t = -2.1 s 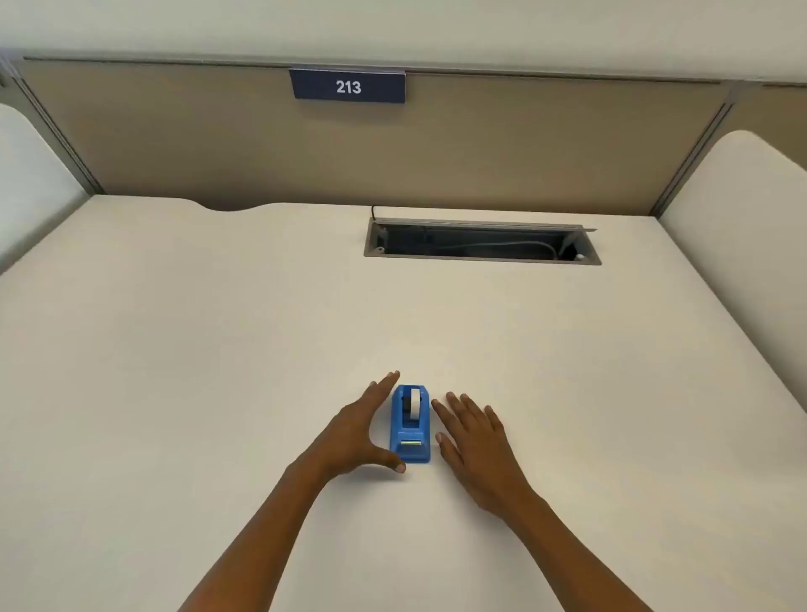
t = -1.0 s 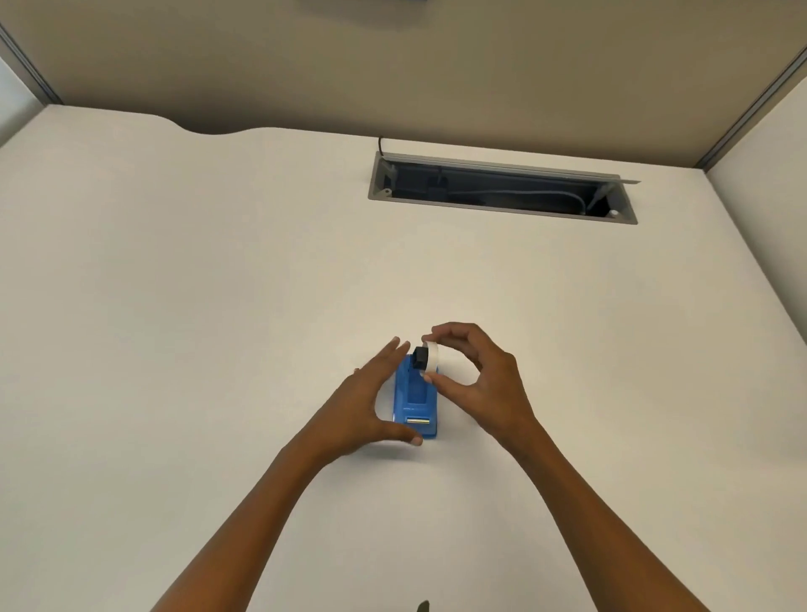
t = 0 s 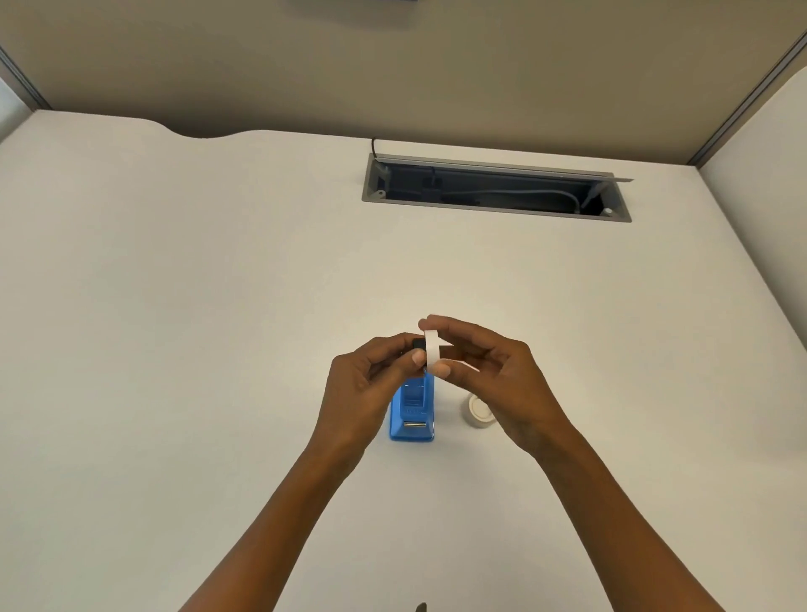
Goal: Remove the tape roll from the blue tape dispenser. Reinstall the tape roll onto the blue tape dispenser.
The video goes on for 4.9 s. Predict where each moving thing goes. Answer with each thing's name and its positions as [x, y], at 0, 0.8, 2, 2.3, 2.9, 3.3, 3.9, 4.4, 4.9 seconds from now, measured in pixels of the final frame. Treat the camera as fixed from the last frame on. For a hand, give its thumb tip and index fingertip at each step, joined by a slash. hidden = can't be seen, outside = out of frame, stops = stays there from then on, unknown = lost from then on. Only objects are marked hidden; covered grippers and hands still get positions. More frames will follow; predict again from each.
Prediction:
white tape roll: [431, 348] [447, 314] [417, 315] stops
black tape spindle: [420, 346] [413, 354] [429, 369] [431, 371] [446, 399] [446, 398] [434, 411] [417, 367] [410, 373]
clear tape roll: [479, 410] [479, 410] [480, 406] [484, 395] [464, 403] [459, 404] [445, 415] [424, 370] [417, 373]
left hand: [420, 354]/[427, 335] [411, 356]/[410, 336] [437, 386]/[427, 354] [435, 389]/[430, 356] [447, 411]/[451, 381] [444, 411]/[441, 388] [429, 424]/[425, 394] [414, 428]/[395, 349] unknown
right hand: [432, 362]/[426, 326] [432, 325]/[445, 296] [453, 411]/[472, 385] [473, 414]/[478, 370] [456, 432]/[457, 372] [450, 432]/[457, 369] [438, 444]/[441, 386] [418, 385]/[424, 342] [415, 387]/[416, 348]

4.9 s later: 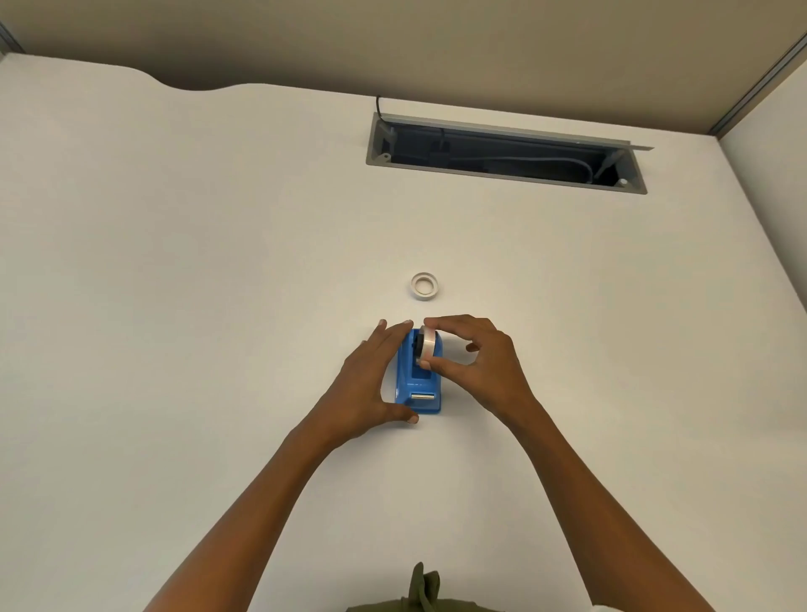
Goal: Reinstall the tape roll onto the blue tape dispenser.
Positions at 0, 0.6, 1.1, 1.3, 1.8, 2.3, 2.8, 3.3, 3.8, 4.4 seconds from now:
right hand: [423, 359]/[424, 319] [421, 357]/[423, 318] [423, 348]/[423, 318] [424, 344]/[433, 320] [435, 345]/[432, 321] [424, 349]/[426, 327] [425, 331]/[428, 323] [426, 345]/[430, 330] [427, 334]/[430, 330] [424, 348]/[427, 327]

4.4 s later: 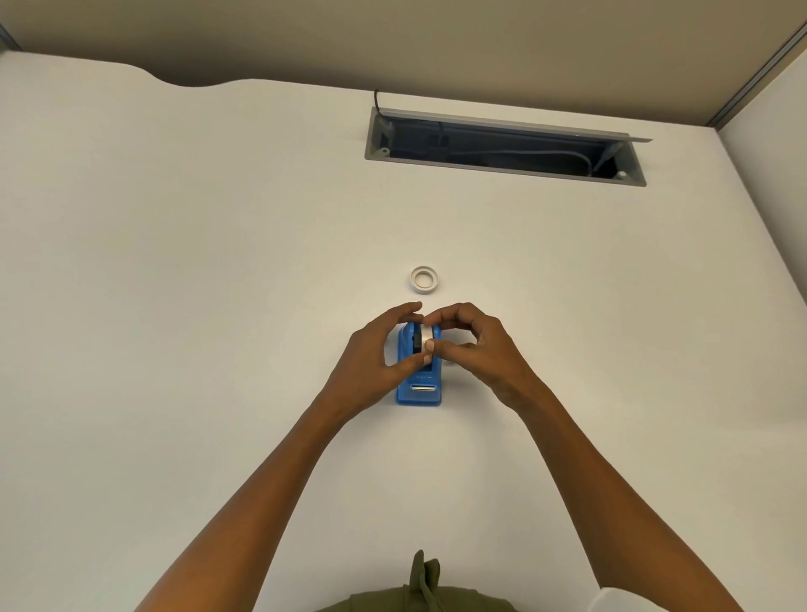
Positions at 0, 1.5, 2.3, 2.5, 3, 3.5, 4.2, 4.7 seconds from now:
right hand: [425, 340]/[427, 320] [431, 321]/[430, 320] [430, 322]/[432, 321] [427, 336]/[430, 319] [425, 331]/[432, 322] [429, 322]/[429, 322] [427, 332]/[430, 324] [422, 349]/[430, 325]

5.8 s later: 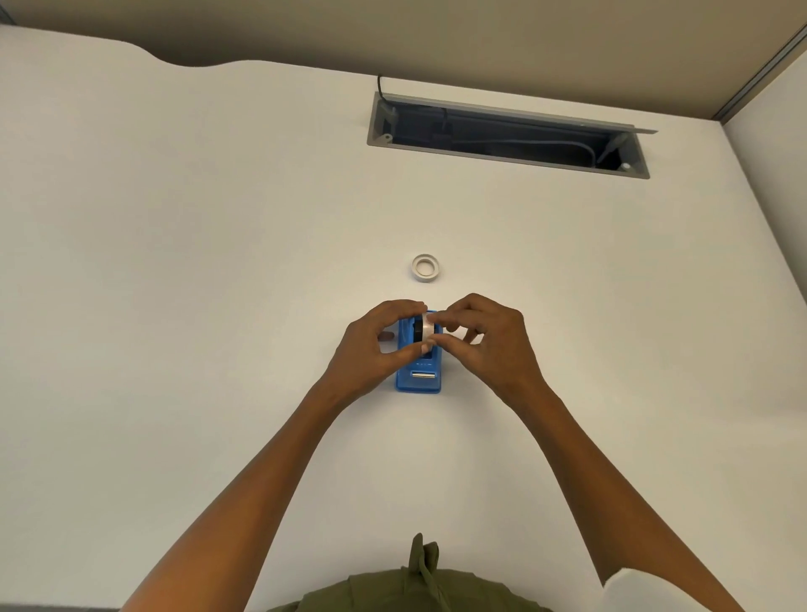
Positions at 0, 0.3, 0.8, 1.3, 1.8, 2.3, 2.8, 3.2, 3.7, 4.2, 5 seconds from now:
left hand: [428, 341]/[426, 306] [428, 342]/[426, 305] [429, 340]/[426, 304] [421, 396]/[418, 304] [422, 394]/[413, 306] [424, 392]/[414, 304] [423, 390]/[414, 303] [425, 388]/[414, 300] [424, 389]/[415, 301] [425, 388]/[414, 300] [417, 385]/[402, 305]
right hand: [432, 336]/[429, 315] [430, 325]/[428, 319] [436, 319]/[439, 319] [436, 333]/[442, 342] [435, 348]/[439, 347] [431, 370]/[439, 365] [434, 375]/[438, 372] [452, 372]/[433, 368] [459, 380]/[429, 367] [462, 392]/[425, 378] [437, 391]/[457, 331]

